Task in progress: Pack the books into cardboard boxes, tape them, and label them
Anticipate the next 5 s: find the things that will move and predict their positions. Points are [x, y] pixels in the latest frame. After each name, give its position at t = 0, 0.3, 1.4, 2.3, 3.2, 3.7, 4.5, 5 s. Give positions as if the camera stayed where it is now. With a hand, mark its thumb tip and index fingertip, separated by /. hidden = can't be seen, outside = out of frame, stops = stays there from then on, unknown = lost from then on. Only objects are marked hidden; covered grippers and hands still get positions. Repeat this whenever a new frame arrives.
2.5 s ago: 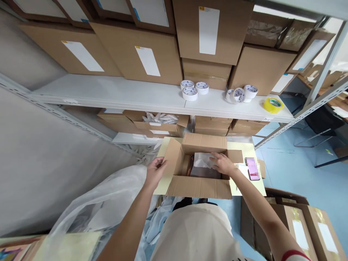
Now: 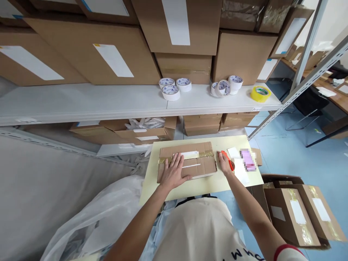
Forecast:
brown cardboard box with white stickers: [187, 161] [187, 162] [187, 170] [185, 170] [189, 168] [178, 165] stops
orange and blue tape dispenser: hidden [225, 159] [203, 163] [216, 162] [214, 163] [217, 159] [218, 158] [224, 162]
left hand: [189, 174]/[185, 156] [191, 178]/[184, 156] [189, 182]/[188, 163] [161, 159]/[158, 163] [181, 183]/[173, 157] [191, 181]/[179, 157] [209, 175]/[202, 155] [154, 166]/[145, 163]

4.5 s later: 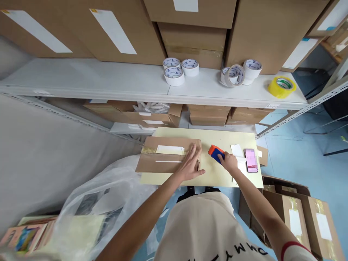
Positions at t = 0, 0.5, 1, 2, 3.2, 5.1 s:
brown cardboard box with white stickers: [169, 155] [172, 156] [168, 159] [173, 161] [194, 149] hidden
orange and blue tape dispenser: [217, 154] [224, 159] [222, 162] [222, 162] [222, 159] [203, 188]
left hand: [204, 171]/[201, 149] [151, 152]/[144, 148] [131, 157]/[153, 154] [159, 160]/[149, 147] [217, 160]/[220, 152] unknown
right hand: [219, 155]/[223, 157] [223, 168]/[222, 161] [195, 182]/[204, 154] [197, 162]/[207, 153] [215, 166]/[219, 162] [207, 185]/[198, 193]

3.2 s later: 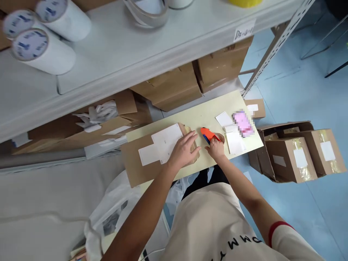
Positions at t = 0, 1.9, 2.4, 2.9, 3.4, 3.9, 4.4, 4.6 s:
brown cardboard box with white stickers: [158, 152] hidden [164, 152] [161, 159] [163, 162] [151, 153] [150, 156] [152, 155]
orange and blue tape dispenser: [210, 136] [200, 175] [189, 132] [187, 129] [214, 184] [197, 132] [204, 147] [209, 168]
right hand: [206, 147]/[209, 141] [204, 169]/[197, 179] [194, 124]/[188, 131] [195, 135]/[188, 125] [219, 193]/[215, 173] [199, 136]/[197, 128] [211, 154]/[203, 141] [215, 172]/[208, 157]

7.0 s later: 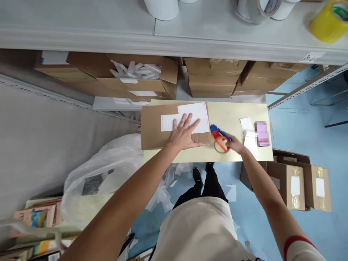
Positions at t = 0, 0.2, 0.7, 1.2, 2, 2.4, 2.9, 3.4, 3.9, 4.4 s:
brown cardboard box with white stickers: [181, 124] [180, 124] [177, 126] [176, 128] [176, 128] [176, 128] [176, 128] [177, 127] [194, 128] [191, 125]
orange and blue tape dispenser: [220, 139] [221, 156] [186, 165] [193, 153] outside [222, 1] [227, 2] stops
right hand: [226, 146]/[218, 134] [229, 162]/[219, 149] [197, 169]/[188, 156] [202, 170]/[198, 159] [229, 56]/[230, 35] [224, 39]/[225, 18] [229, 62]/[246, 32] [203, 146]/[205, 133] [225, 120]/[224, 128] [222, 119]/[220, 122]

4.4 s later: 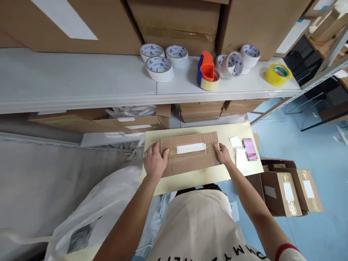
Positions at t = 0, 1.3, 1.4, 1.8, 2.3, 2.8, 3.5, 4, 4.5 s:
folded strip of white labels: [242, 159] [239, 161] [239, 160] [242, 155] [245, 159] [245, 160] [240, 162] [246, 174] [246, 174]
single white shipping label: hidden hidden hidden [238, 164] [237, 139] [232, 143] [238, 141] [246, 165] [232, 185]
left hand: [168, 148]/[160, 143] [234, 162]/[234, 162] [234, 161]/[234, 162] [240, 157]/[236, 160] [245, 150]/[248, 149] [243, 149]/[240, 154] [242, 136]/[241, 139] [247, 167]/[241, 162] [231, 199]/[228, 192]
right hand: [214, 144]/[213, 145] [238, 169]/[233, 163] [238, 170]/[235, 163] [247, 159]/[244, 154] [243, 150]/[239, 154] [243, 153]/[238, 155] [243, 156]/[246, 148] [247, 165]/[250, 156] [226, 200]/[223, 193]

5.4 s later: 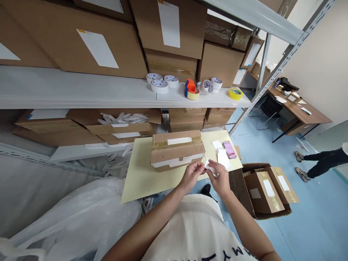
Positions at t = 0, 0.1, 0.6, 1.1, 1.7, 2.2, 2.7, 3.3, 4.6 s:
single white shipping label: [209, 167] [209, 167] [207, 168] [206, 167] [198, 160] [197, 160] [197, 158] [169, 176] [176, 157]
left hand: [206, 166]/[204, 169] [205, 166]/[204, 169] [205, 167]/[203, 171] [205, 166]/[202, 171] [206, 171]/[204, 177] [206, 167]/[204, 173] [153, 179]/[151, 186] [162, 177]/[161, 173] [170, 164]/[170, 158]
right hand: [207, 170]/[205, 166] [207, 170]/[205, 167] [206, 171]/[204, 168] [205, 170]/[204, 168] [205, 174]/[204, 174] [207, 167]/[206, 169] [210, 156]/[211, 160] [175, 170]/[179, 174] [183, 154]/[182, 154]

